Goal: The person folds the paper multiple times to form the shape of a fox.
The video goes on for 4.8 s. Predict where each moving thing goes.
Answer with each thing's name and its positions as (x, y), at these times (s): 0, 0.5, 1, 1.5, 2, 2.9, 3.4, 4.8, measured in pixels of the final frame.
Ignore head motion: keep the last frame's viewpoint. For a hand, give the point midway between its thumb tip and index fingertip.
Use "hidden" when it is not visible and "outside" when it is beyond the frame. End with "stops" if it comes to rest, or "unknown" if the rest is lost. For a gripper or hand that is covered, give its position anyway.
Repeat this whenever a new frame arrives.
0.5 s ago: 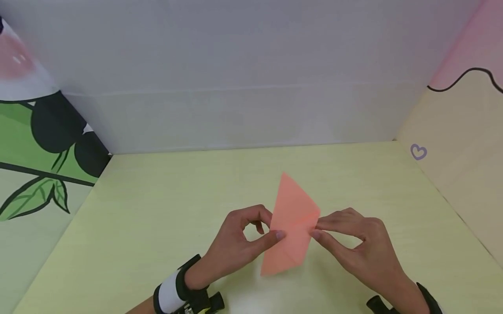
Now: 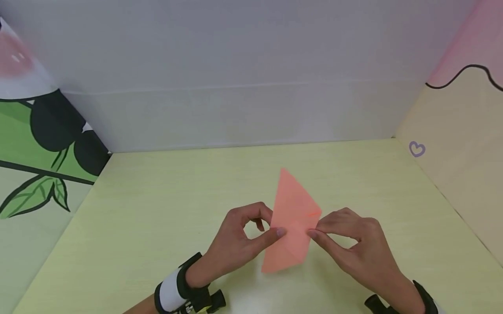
salmon-pink origami paper: (292, 224) (292, 223) (290, 219) (289, 217) (289, 216) (288, 217) (286, 224) (288, 249)
left hand: (273, 231) (272, 230) (271, 227) (271, 226) (270, 225) (270, 225) (268, 225) (283, 240)
right hand: (303, 235) (299, 239) (296, 244) (294, 243) (292, 247) (289, 256) (289, 259) (328, 222)

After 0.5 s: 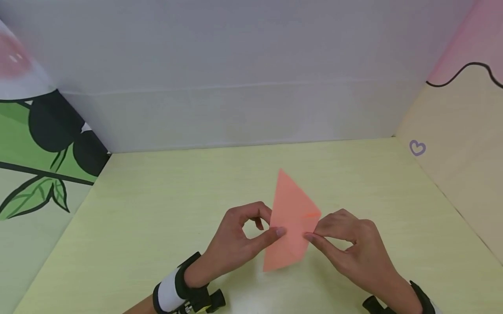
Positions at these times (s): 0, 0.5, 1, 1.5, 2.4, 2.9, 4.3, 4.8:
salmon-pink origami paper: (292, 223) (290, 220) (289, 217) (289, 217) (288, 217) (286, 224) (288, 248) (288, 246)
left hand: (272, 231) (271, 228) (271, 226) (269, 225) (270, 225) (268, 225) (283, 240) (282, 235)
right hand: (299, 239) (296, 244) (294, 243) (292, 247) (289, 256) (289, 260) (328, 222) (325, 232)

